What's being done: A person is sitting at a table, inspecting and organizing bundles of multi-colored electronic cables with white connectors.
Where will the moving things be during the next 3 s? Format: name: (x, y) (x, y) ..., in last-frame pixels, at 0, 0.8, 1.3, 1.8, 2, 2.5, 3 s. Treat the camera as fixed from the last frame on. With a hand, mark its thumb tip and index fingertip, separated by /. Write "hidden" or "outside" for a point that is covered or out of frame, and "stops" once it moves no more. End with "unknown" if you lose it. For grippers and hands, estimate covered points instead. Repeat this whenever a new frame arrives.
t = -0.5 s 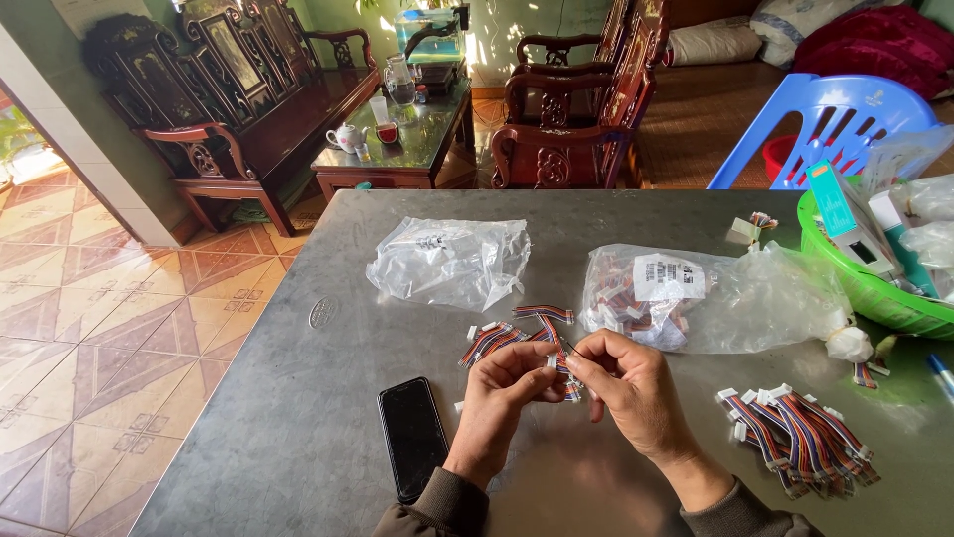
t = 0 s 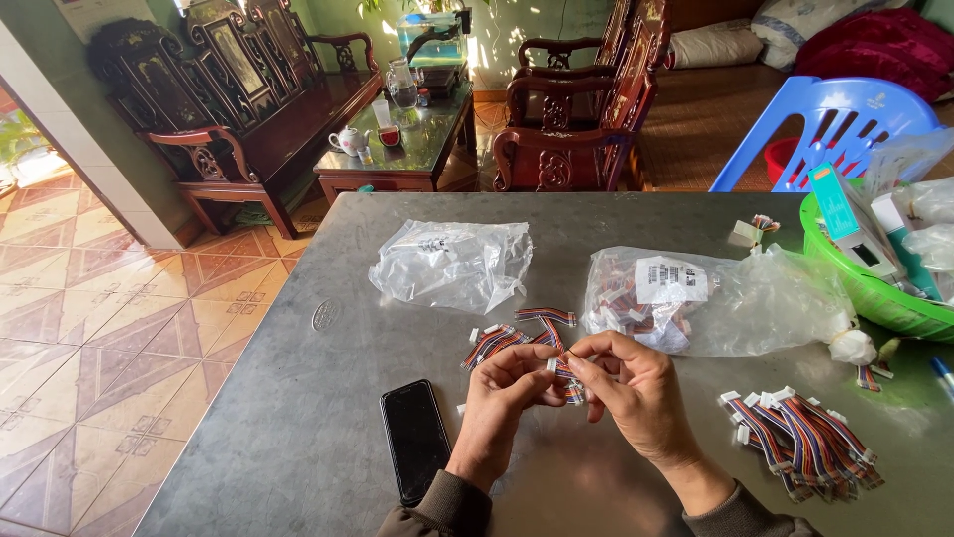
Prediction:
right hand: (572, 363)/(569, 365) (574, 367)/(576, 379) (574, 361)/(574, 372) (592, 365)/(591, 379) (588, 364)/(590, 378) (584, 366)/(584, 375) (579, 365)/(583, 378)

